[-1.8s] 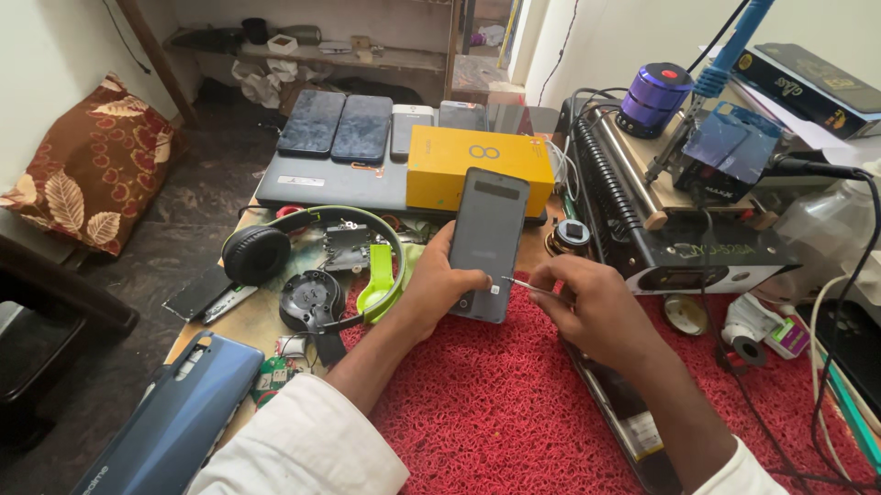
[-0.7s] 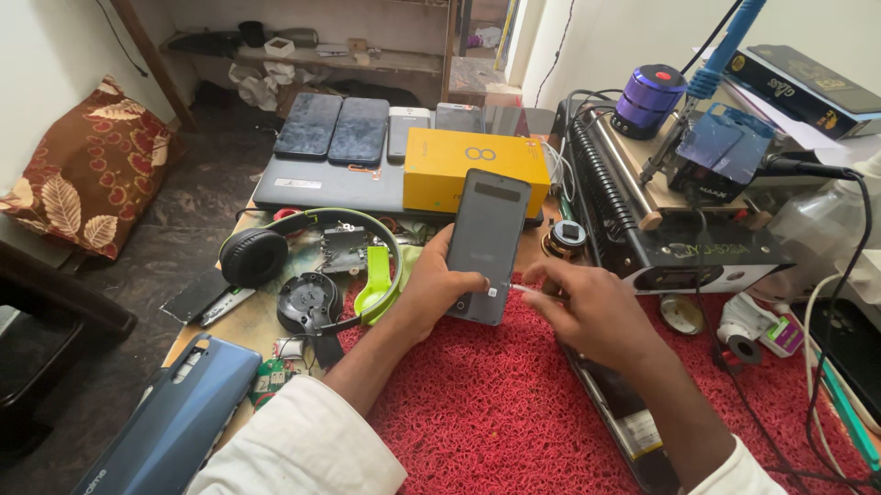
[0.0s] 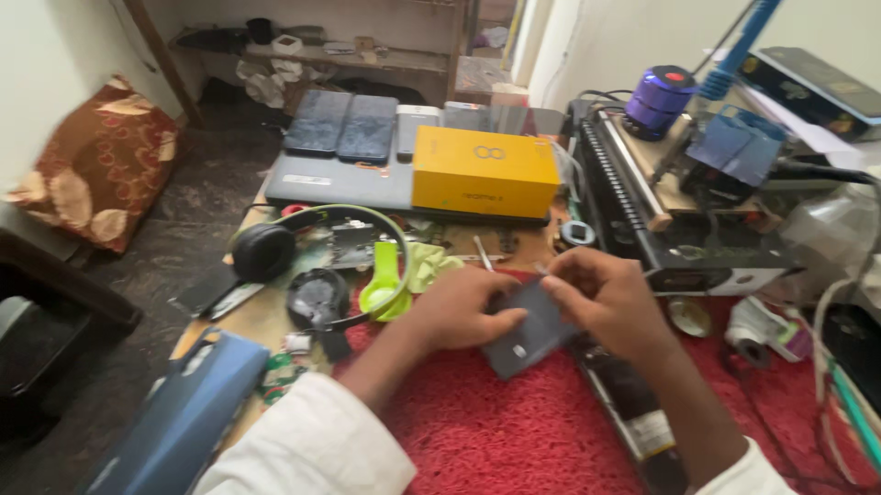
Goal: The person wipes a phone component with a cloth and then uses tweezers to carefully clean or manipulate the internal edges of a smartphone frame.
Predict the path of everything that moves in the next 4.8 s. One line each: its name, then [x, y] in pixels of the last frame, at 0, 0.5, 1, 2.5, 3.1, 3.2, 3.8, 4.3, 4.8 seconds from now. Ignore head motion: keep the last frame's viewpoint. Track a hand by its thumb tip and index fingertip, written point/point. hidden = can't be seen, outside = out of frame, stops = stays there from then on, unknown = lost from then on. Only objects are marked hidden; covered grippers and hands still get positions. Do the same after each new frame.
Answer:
grey phone back panel: [534, 326] [575, 344] stops
metal tweezers: [553, 272] [593, 254] [565, 278] [559, 301] [597, 375] [648, 419] [735, 398] [587, 332] [592, 297]
yellow-green cleaning cloth: [431, 267] [479, 285] [527, 303] [530, 336] [618, 413] [657, 473] [580, 369] [567, 298] [595, 303]
left hand: [520, 318]/[520, 284] [458, 273]/[450, 258] [514, 262]/[525, 282] [524, 299]/[527, 297] [572, 386]/[568, 378] [598, 424]/[583, 417] [528, 306]/[532, 313] [528, 303]/[546, 283] [536, 298]/[551, 301]
right hand: [551, 284]/[551, 281] [588, 264]/[585, 251] [540, 285]/[535, 283] [543, 307]/[543, 297] [617, 381]/[630, 398] [667, 429]/[694, 465] [762, 422]/[751, 414] [579, 308]/[556, 306] [580, 320]/[577, 321]

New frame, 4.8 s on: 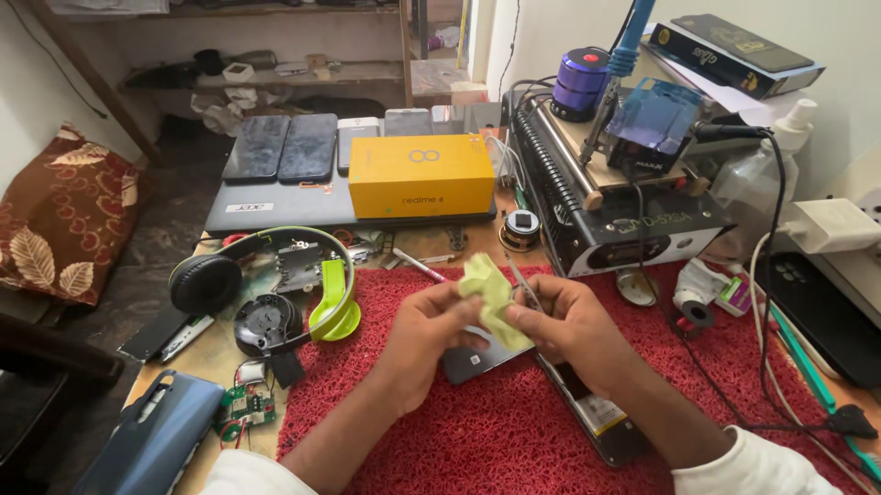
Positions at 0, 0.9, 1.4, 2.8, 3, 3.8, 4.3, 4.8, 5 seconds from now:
metal tweezers: [524, 286] [552, 295] [538, 274] [498, 363] [499, 362] [528, 357] [535, 331] [530, 357] [521, 362]
yellow-green cleaning cloth: [491, 297] [500, 322] [474, 316] [480, 377] [475, 378] [481, 348] [485, 330] [501, 360] [496, 362]
left hand: [469, 296]/[486, 296] [473, 321]/[479, 297] [446, 301]/[463, 276] [482, 383]/[459, 372] [476, 381]/[456, 374] [457, 374]/[437, 360] [462, 314]/[475, 315] [482, 363]/[486, 351] [472, 361]/[487, 353]
right hand: [514, 310]/[513, 312] [541, 285]/[537, 305] [536, 291]/[521, 292] [510, 374]/[510, 371] [515, 375]/[509, 365] [554, 355]/[566, 368] [552, 341]/[547, 353] [542, 363]/[538, 384] [533, 366]/[528, 395]

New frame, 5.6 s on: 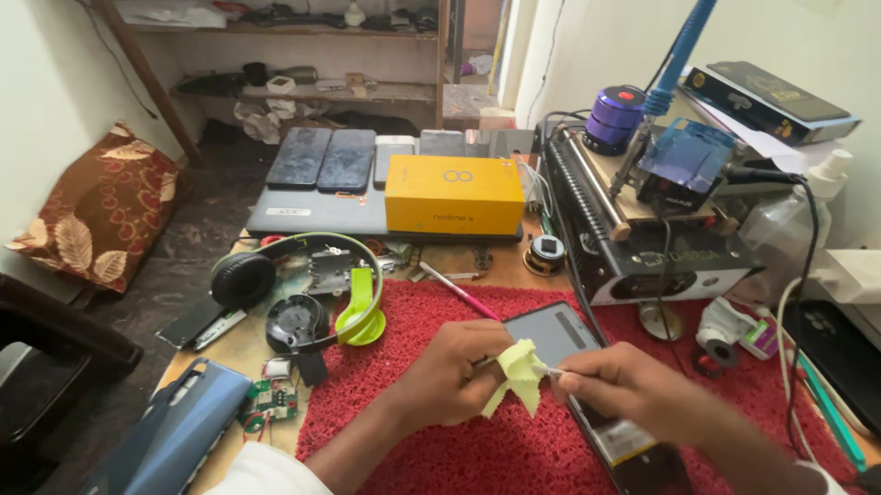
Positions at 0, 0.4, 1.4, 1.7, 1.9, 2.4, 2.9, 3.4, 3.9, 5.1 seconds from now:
metal tweezers: [551, 370] [555, 370] [596, 331] [552, 350] [556, 369] [570, 356] [582, 344] [593, 333] [505, 314] [513, 308]
yellow-green cleaning cloth: [519, 374] [509, 382] [513, 326] [515, 336] [507, 357] [512, 382] [488, 363] [450, 312] [436, 328] [439, 340]
left hand: [500, 368]/[512, 365] [502, 373]/[516, 368] [493, 328]/[510, 318] [493, 350]/[517, 320] [500, 368]/[520, 339] [493, 386]/[512, 361] [480, 360]/[495, 326] [448, 311]/[453, 287] [469, 325]/[477, 288] [464, 321]/[479, 298]
right hand: [559, 382]/[555, 396] [567, 378]/[574, 408] [621, 352]/[609, 379] [575, 362]/[561, 392] [567, 373]/[559, 408] [555, 385]/[546, 404] [603, 350]/[596, 354] [599, 348]/[604, 357] [489, 327]/[488, 311] [498, 351]/[490, 319]

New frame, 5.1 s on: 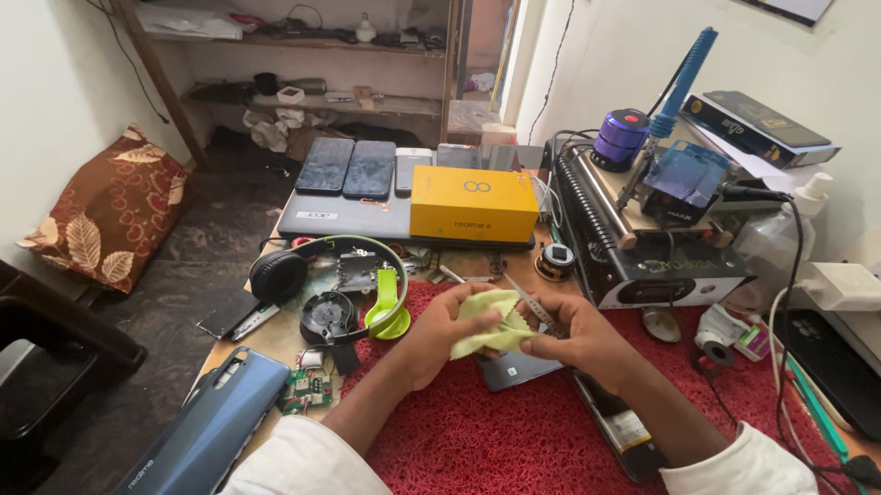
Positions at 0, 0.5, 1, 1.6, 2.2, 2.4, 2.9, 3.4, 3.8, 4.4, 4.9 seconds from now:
grey phone back panel: [526, 362] [526, 362] [526, 362] [526, 362] [524, 341] [506, 335] [498, 305] [484, 289] [474, 281] [442, 287] [449, 290]
metal tweezers: [534, 305] [542, 284] [527, 297] [588, 258] [563, 279] [582, 285] [579, 288] [592, 292] [572, 285] [532, 301] [530, 298]
yellow-green cleaning cloth: [491, 323] [500, 343] [499, 342] [437, 283] [425, 286] stops
left hand: [493, 315]/[503, 296] [501, 344]/[507, 310] [512, 343]/[516, 305] [431, 276]/[435, 248] [509, 347]/[504, 313] [488, 315]/[487, 294] [399, 279]/[462, 244] [499, 348]/[512, 320] [492, 327]/[505, 280] [482, 319]/[462, 254] [479, 324]/[468, 265]
right hand: [521, 344]/[512, 316] [538, 315]/[534, 319] [523, 324]/[516, 323] [571, 272]/[563, 282] [564, 299]/[563, 283] [565, 302]/[562, 292] [549, 295]/[551, 288] [562, 285]/[567, 286] [539, 299]/[542, 288] [532, 316]/[523, 291] [533, 313]/[524, 289]

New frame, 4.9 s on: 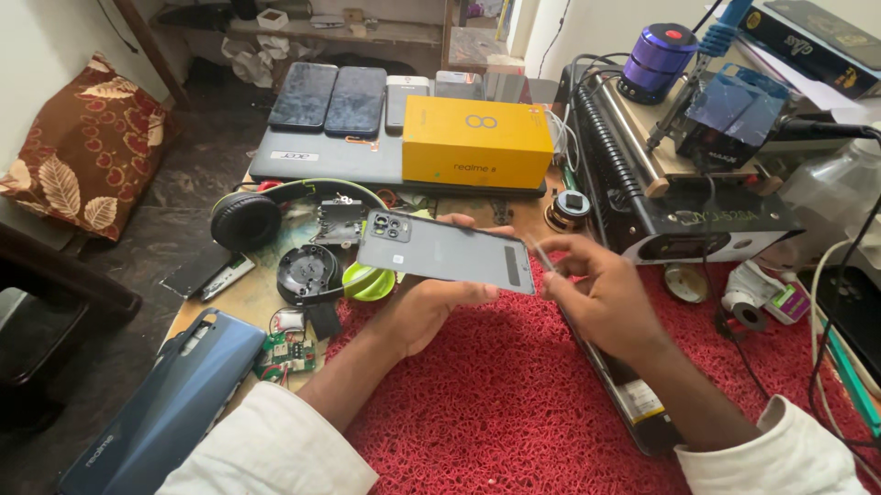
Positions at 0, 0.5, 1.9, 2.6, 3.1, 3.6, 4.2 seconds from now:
grey phone back panel: [446, 252] [456, 252] [436, 255] [436, 258] [468, 273] [432, 249] [438, 252]
metal tweezers: [544, 258] [542, 264] [530, 272] stops
left hand: [484, 289]/[472, 220] [495, 305]/[482, 224] [471, 267]/[480, 245] [467, 268]/[475, 246] [494, 283]/[503, 254] [473, 263]/[483, 234] [474, 262]/[486, 240]
right hand: [546, 276]/[537, 248] [547, 283]/[537, 258] [531, 291]/[519, 264] [531, 291]/[522, 258] [519, 295]/[517, 254] [539, 286]/[530, 260] [537, 288]/[529, 266]

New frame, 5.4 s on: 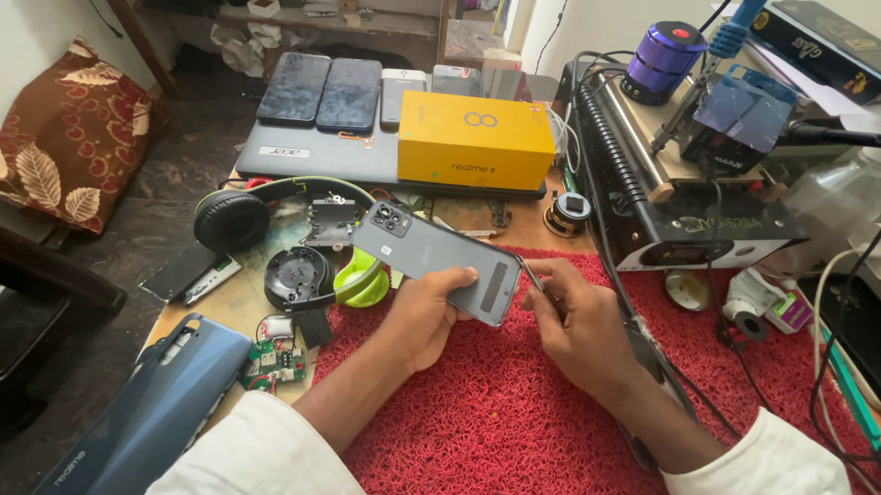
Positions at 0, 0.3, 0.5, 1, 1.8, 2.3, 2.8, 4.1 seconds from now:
grey phone back panel: [436, 261] [431, 258] [431, 252] [440, 248] [465, 228] [473, 231] stops
metal tweezers: [533, 278] [530, 273] [533, 271] [541, 278] [525, 294] [535, 300] [533, 304] [524, 300]
right hand: [534, 295]/[528, 266] [530, 287]/[525, 255] [536, 283]/[529, 255] [543, 285]/[532, 266] [530, 302]/[521, 288] [526, 314]/[526, 294] [526, 318]/[527, 299] [529, 308]/[528, 296]

